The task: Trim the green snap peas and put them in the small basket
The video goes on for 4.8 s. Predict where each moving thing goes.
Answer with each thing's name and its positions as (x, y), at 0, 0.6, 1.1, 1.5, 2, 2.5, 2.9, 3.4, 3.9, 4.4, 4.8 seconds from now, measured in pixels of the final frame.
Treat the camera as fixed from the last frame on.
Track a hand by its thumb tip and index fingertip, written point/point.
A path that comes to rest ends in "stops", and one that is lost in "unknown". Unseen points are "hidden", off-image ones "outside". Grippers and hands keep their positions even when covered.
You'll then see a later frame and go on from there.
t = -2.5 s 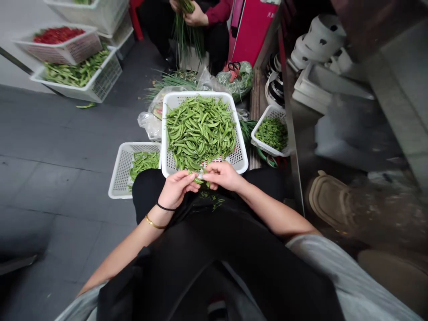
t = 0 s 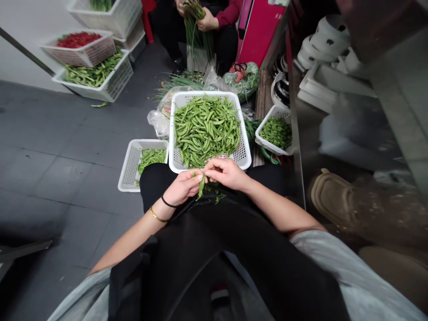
green snap pea pod: (202, 185) (194, 173) (201, 194) (191, 179) hidden hidden hidden hidden hidden hidden hidden
handful of green snap peas: hidden hidden hidden hidden (181, 174) (192, 172) (190, 189) (195, 196) (175, 177) (187, 170) (192, 185)
green snap pea pod: hidden hidden hidden hidden hidden hidden hidden hidden hidden (200, 168) (204, 187)
left hand: (204, 176)/(204, 182) (187, 170)/(189, 171) (202, 200)/(196, 205) (189, 169)/(193, 175) (188, 170)/(185, 175) (202, 170)/(199, 175) (197, 189)/(193, 192) (203, 189)/(203, 198) (171, 168)/(180, 178) (198, 167)/(198, 172) (204, 188)/(201, 191)
right hand: (206, 172)/(206, 174) (212, 180)/(211, 170) (208, 198)/(212, 199) (208, 177)/(207, 183) (203, 151)/(209, 152) (205, 179)/(209, 184) (230, 171)/(233, 174) (202, 183)/(205, 190) (207, 161)/(212, 161) (205, 169)/(208, 173) (212, 194)/(216, 198)

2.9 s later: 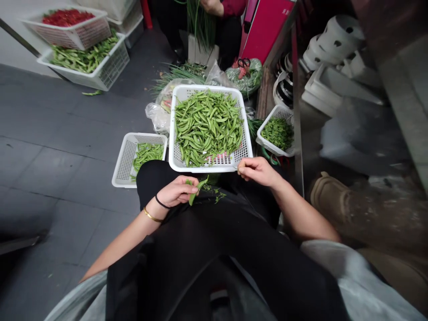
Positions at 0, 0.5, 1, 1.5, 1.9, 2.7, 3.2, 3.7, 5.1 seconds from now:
handful of green snap peas: (192, 190) (198, 197) (177, 177) (188, 169) (194, 185) (193, 176) (197, 194) (204, 198) (194, 179)
green snap pea pod: hidden hidden hidden (202, 167) (207, 188) (206, 181) hidden hidden hidden
left hand: (199, 190)/(195, 193) (207, 190)/(206, 200) (173, 168)/(182, 178) (200, 166)/(200, 171) (207, 189)/(204, 192) (207, 173)/(204, 179) (205, 193)/(204, 199) (212, 203)/(212, 199) (207, 181)/(203, 184)
right hand: (234, 172)/(236, 175) (206, 185)/(208, 191) (208, 160)/(214, 160) (207, 168)/(209, 172) (216, 196)/(219, 200) (213, 184)/(210, 183) (240, 167)/(240, 170) (214, 193)/(218, 199) (213, 176)/(214, 179)

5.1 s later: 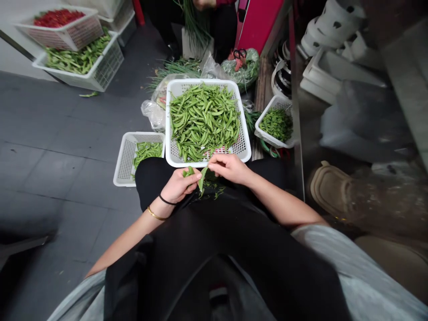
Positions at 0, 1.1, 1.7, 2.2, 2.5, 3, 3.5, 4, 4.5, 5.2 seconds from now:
handful of green snap peas: (189, 173) (196, 184) (179, 172) (184, 178) (179, 183) (188, 177) (190, 183) (175, 170) (199, 184) (178, 174)
green snap pea pod: hidden hidden hidden hidden hidden (201, 178) (198, 188) (192, 172) hidden hidden
left hand: (202, 174)/(199, 178) (207, 188)/(201, 187) (184, 167)/(185, 166) (197, 168)/(194, 178) (194, 173)/(193, 181) (201, 168)/(204, 168) (204, 180)/(205, 185) (188, 165)/(185, 167) (208, 187)/(203, 185) (189, 171)/(189, 168)
right hand: (209, 169)/(210, 172) (204, 178)/(209, 185) (215, 153)/(216, 152) (214, 145)/(215, 144) (208, 140)/(210, 139) (208, 187)/(209, 188) (202, 177)/(206, 179) (216, 173)/(218, 171) (206, 176)/(210, 183) (201, 140)/(207, 148)

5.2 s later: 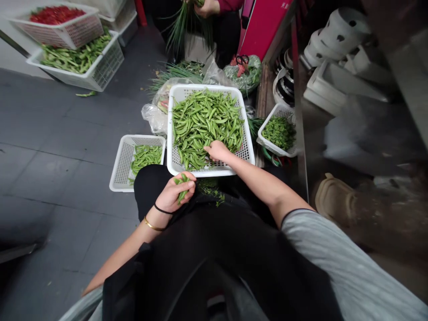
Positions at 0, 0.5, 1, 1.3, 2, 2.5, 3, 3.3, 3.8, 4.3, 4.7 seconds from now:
handful of green snap peas: (183, 187) (188, 187) (186, 191) (196, 195) (195, 188) (200, 191) (185, 183) (169, 181) (186, 188) (195, 203) (182, 189)
green snap pea pod: hidden hidden (203, 190) (206, 196) (209, 196) (215, 188) hidden hidden hidden hidden hidden
green snap pea pod: hidden hidden hidden hidden hidden hidden hidden hidden (211, 165) (203, 210) (199, 183)
left hand: (194, 184)/(193, 181) (202, 178)/(198, 180) (201, 183)/(201, 183) (210, 188)/(210, 188) (210, 195)/(206, 182) (220, 195)/(214, 194) (187, 170)/(188, 176) (173, 169)/(171, 174) (200, 178)/(196, 180) (210, 197)/(210, 200) (195, 179)/(192, 177)
right hand: (204, 148)/(209, 156) (211, 149)/(218, 150) (206, 194)/(207, 191) (206, 207)/(207, 204) (219, 197)/(225, 198) (221, 186)/(220, 193) (214, 187)/(214, 191) (224, 184)/(226, 182) (215, 172)/(219, 176) (207, 189)/(212, 192) (230, 183)/(233, 183)

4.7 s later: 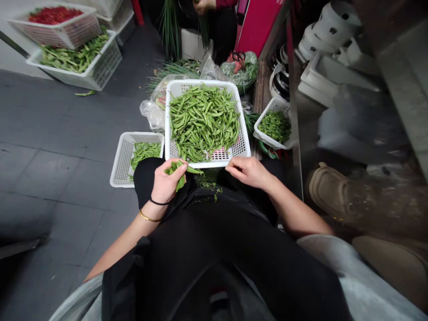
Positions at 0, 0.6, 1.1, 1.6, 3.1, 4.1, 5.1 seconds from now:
handful of green snap peas: (177, 176) (179, 181) (164, 174) (172, 179) (190, 183) hidden hidden
green snap pea pod: (194, 170) (206, 181) hidden hidden hidden hidden hidden
left hand: (189, 166)/(187, 165) (197, 182)/(197, 175) (172, 161)/(171, 169) (184, 170)/(181, 172) (204, 184)/(201, 182) (131, 142)/(129, 140) (205, 170)/(202, 170)
right hand: (223, 170)/(227, 171) (213, 176)/(220, 180) (224, 183)/(223, 181) (203, 149)/(208, 148) (207, 172)/(209, 178) (200, 147)/(202, 148) (198, 179)/(202, 186)

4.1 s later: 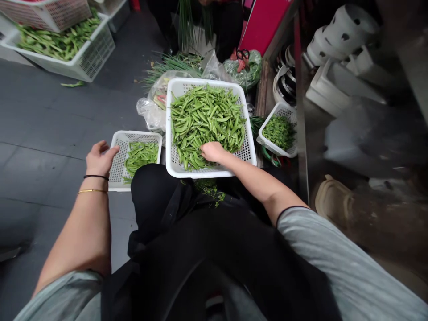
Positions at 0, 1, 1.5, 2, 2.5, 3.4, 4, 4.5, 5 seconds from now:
green snap pea pod: hidden (209, 181) (210, 201) (202, 185) (212, 195) (195, 194) (198, 203) (187, 199) (205, 201)
green snap pea pod: hidden (213, 184) (226, 178) (245, 181) (223, 185) (209, 197) (211, 199) (206, 195) (216, 199)
left hand: (129, 149)/(126, 147) (213, 185)/(209, 185) (216, 197)/(213, 186) (200, 181)/(192, 180) (212, 202)/(206, 194) (209, 196)/(207, 196) (208, 195)/(202, 198) (205, 200)/(203, 197) (223, 207)/(215, 209)
right hand: (203, 153)/(205, 153) (205, 194)/(208, 200) (220, 186)/(219, 183) (237, 184)/(237, 186) (214, 190)/(216, 195) (211, 207)/(207, 193) (217, 187)/(221, 190) (215, 204)/(217, 202) (216, 196)/(215, 198)

